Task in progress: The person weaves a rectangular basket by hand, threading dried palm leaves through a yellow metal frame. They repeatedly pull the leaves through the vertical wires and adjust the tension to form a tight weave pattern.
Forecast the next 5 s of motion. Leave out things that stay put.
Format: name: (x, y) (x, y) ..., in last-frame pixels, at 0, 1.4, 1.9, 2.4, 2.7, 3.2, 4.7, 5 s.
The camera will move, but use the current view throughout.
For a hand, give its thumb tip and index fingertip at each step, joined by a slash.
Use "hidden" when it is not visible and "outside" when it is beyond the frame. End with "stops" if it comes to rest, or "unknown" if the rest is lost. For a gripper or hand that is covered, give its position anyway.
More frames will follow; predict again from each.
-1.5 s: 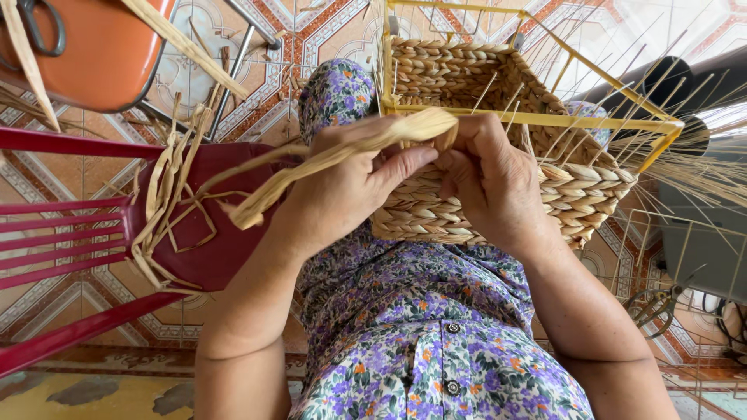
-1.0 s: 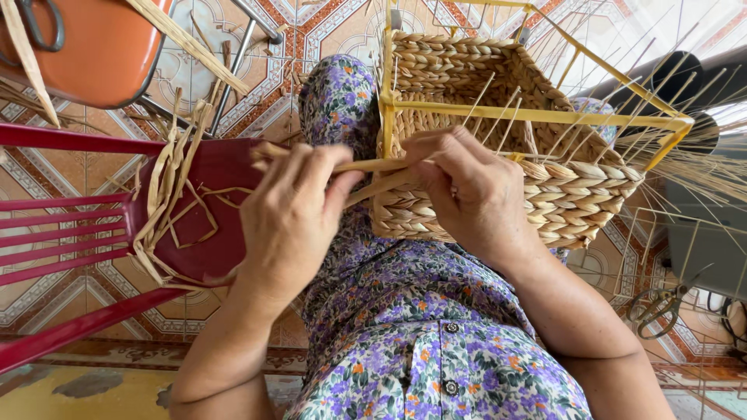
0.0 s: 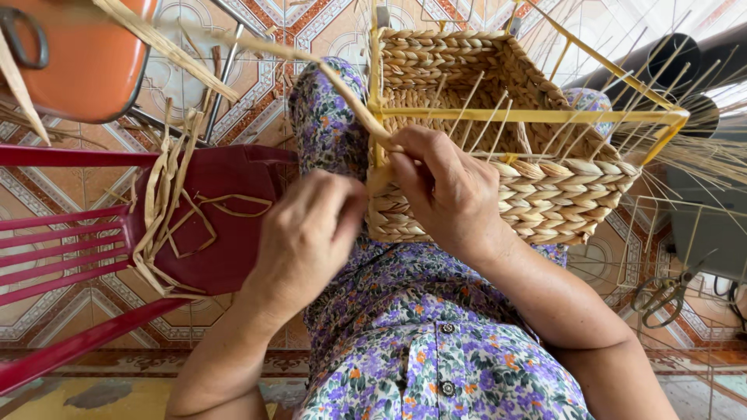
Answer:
woven basket with yellow metal frame: (500, 131) (494, 131) (495, 123) (490, 118) (464, 115) (454, 103) (430, 85) (431, 81)
dried palm leaf strand: (321, 68) (300, 149) (259, 164) (341, 135) (412, 108) (488, 162) (557, 184) (583, 159)
dried palm leaf strand: (376, 181) (339, 217) (350, 178) (344, 148) (430, 112) (518, 164) (517, 181) (519, 182)
left hand: (372, 195)/(360, 189) (188, 137)/(224, 129) (376, 194)/(362, 152) (373, 151)/(375, 146) (314, 66)/(320, 50) (291, 78)/(273, 52) (561, 116)/(552, 113) (581, 113)/(579, 106)
right hand: (397, 153)/(402, 138) (450, 180)/(450, 174) (413, 155)/(402, 143) (375, 162)/(383, 158) (566, 88)/(575, 93) (646, 98)/(654, 99) (586, 108)/(587, 104) (586, 101)/(591, 96)

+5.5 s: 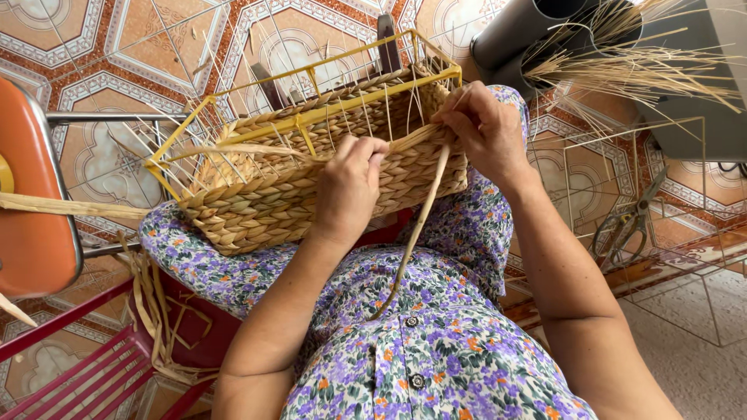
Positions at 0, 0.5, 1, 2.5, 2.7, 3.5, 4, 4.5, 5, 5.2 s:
dried palm leaf strand: (298, 153) (415, 136) (400, 73) (357, 116) (313, 118) (378, 146) (399, 141) (329, 110) (330, 141) (361, 151)
dried palm leaf strand: (423, 216) hidden hidden (393, 137) (392, 143) (388, 166) hidden hidden hidden hidden
left hand: (389, 150)/(389, 144) (400, 153)/(407, 140) (418, 127)/(418, 114) (380, 157)/(364, 146) (415, 138)/(410, 126) (374, 157)/(368, 143) (385, 151)/(384, 138) (385, 155)/(365, 142) (383, 149)/(378, 137) (367, 167)/(349, 156)
right hand: (447, 113)/(450, 112) (440, 125)/(436, 113) (435, 112)/(441, 106) (417, 124)/(419, 116) (425, 120)/(428, 112) (416, 120)/(417, 117) (419, 110)/(425, 106) (402, 125)/(403, 119) (400, 124)/(395, 121) (402, 128)/(396, 123)

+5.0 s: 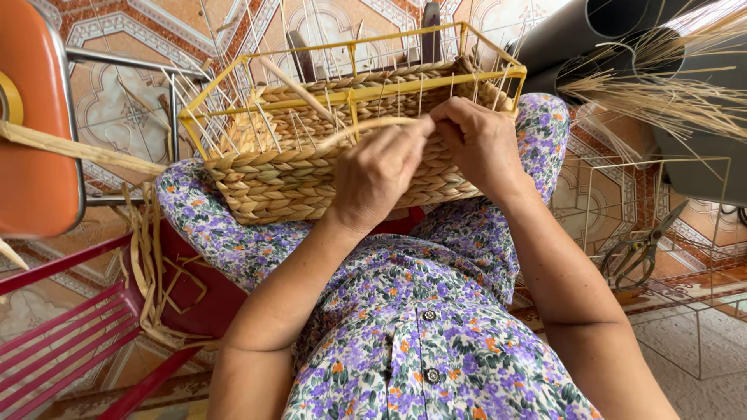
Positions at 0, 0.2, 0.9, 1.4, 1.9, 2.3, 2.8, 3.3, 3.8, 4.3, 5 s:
woven basket with yellow metal frame: (354, 126) (358, 127) (371, 133) (360, 125) stops
dried palm leaf strand: (368, 125) (397, 140) (389, 140) (389, 140) (389, 140) (389, 140) (389, 140) hidden hidden hidden hidden
long dried palm leaf strand: hidden hidden hidden (135, 222) (129, 232) (214, 242) (276, 215) (290, 202) (296, 195) (297, 199) (294, 224)
left hand: (420, 141)/(417, 128) (398, 157)/(382, 143) (160, 235)/(151, 224) (150, 240)/(139, 238) (133, 263)/(144, 257) (189, 265)/(193, 250) (413, 195)/(415, 170) (436, 134)/(427, 130) (441, 133)/(429, 129) (421, 161)/(429, 125) (425, 126)/(421, 118)
right hand: (440, 119)/(437, 115) (442, 123)/(439, 117) (549, 90)/(544, 81) (584, 88)/(566, 91) (589, 93)/(574, 100) (430, 195)/(432, 164) (435, 182)/(433, 176) (459, 127)/(467, 125) (453, 157)/(461, 151) (449, 102)/(456, 100) (438, 116)/(445, 109)

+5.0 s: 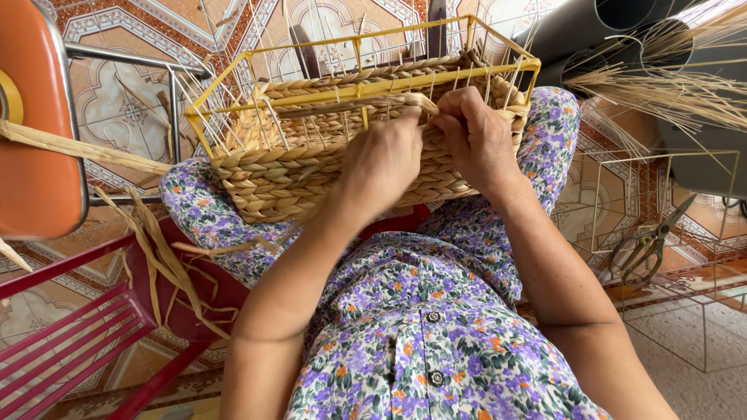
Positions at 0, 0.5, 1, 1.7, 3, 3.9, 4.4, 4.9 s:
woven basket with yellow metal frame: (364, 123) (366, 122) (366, 123) (367, 122) (379, 113) stops
long dried palm leaf strand: (298, 224) (387, 160) (325, 209) (375, 55) (344, 64) (368, 136) (261, 213) (356, 52)
left hand: (428, 124)/(424, 116) (388, 130)/(383, 134) (397, 150)/(410, 123) (422, 122)/(418, 124) (403, 140)/(378, 135) (368, 133)/(362, 126) (351, 151)/(350, 139) (371, 134)/(363, 123)
right hand: (441, 114)/(448, 107) (431, 121)/(425, 117) (445, 110)/(445, 107) (430, 114)/(429, 109) (421, 110)/(424, 98) (408, 125)/(409, 123) (400, 134)/(394, 116) (395, 115)/(402, 100)

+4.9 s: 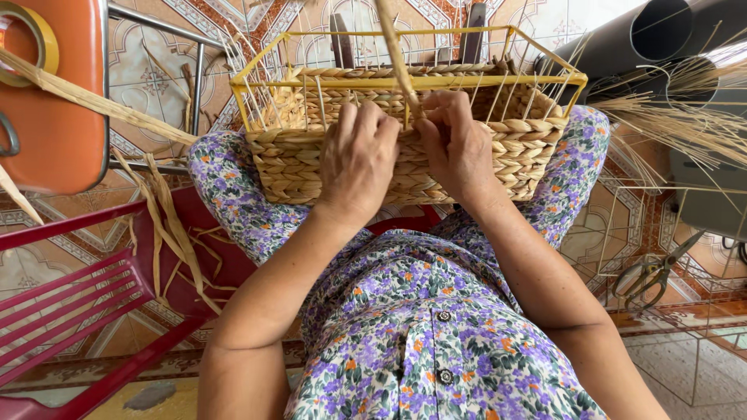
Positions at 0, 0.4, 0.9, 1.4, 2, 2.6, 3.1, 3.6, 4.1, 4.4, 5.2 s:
woven basket with yellow metal frame: (406, 119) (408, 119) (406, 118) (406, 120) (400, 118) (399, 114) (412, 122) (416, 116) (417, 114) (420, 115) (425, 110)
long dried palm leaf strand: (394, 52) (402, 48) (480, 118) (449, 101) (347, 149) (285, 136) (290, 158) (273, 159) (253, 165) (269, 203) (259, 213)
left hand: (396, 135)/(391, 123) (397, 138)/(397, 128) (391, 106)/(390, 108) (380, 137)/(374, 133) (308, 136)/(324, 150) (200, 143)/(200, 116) (262, 194)/(258, 176) (401, 147)/(388, 133) (397, 136)/(380, 128) (400, 116)/(399, 114) (343, 141)/(337, 129)
right hand: (423, 119)/(433, 105) (430, 135)/(422, 109) (418, 142)/(409, 127) (481, 141)/(468, 125) (553, 114)/(565, 83) (550, 94)/(552, 70) (565, 99)/(566, 80) (445, 137)/(437, 118) (406, 119)/(411, 113) (419, 113)/(420, 109) (425, 110)/(423, 96)

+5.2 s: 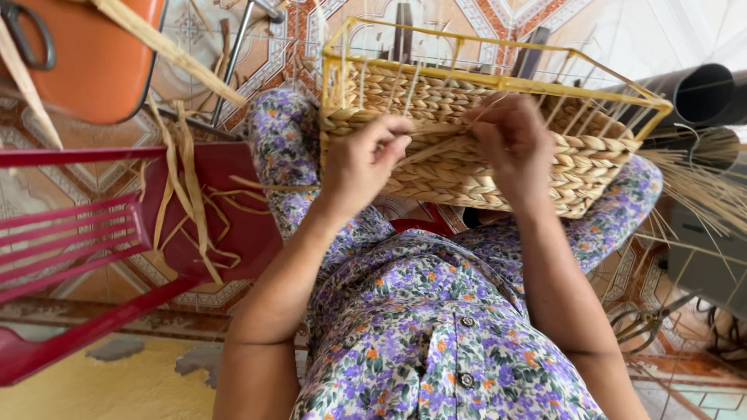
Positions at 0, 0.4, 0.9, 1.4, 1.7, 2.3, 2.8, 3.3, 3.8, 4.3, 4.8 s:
long dried palm leaf strand: (309, 189) (315, 187) (315, 187) (315, 187) (315, 187) (315, 187) (315, 187) (293, 184) (285, 203) hidden hidden
wide dried palm leaf strand: hidden (167, 174) (164, 174) (158, 177) (253, 170) (364, 146) (280, 140) (288, 128) (292, 124) (289, 129) (253, 133)
left hand: (398, 135)/(395, 121) (163, 159)/(160, 156) (192, 196)/(177, 195) (159, 200)/(166, 191) (220, 202)/(229, 192) (263, 155)/(271, 133) (437, 198)/(448, 162) (454, 125)/(450, 117) (453, 134)/(444, 122) (424, 158)/(440, 117) (417, 115)/(401, 100)
right hand: (488, 122)/(493, 109) (598, 143)/(595, 138) (584, 146)/(574, 148) (545, 144)/(539, 136) (465, 172)/(462, 125) (526, 142)/(520, 145) (453, 181)/(454, 179) (473, 125)/(482, 126) (469, 153)/(478, 148) (465, 107)/(474, 104) (440, 119)/(448, 107)

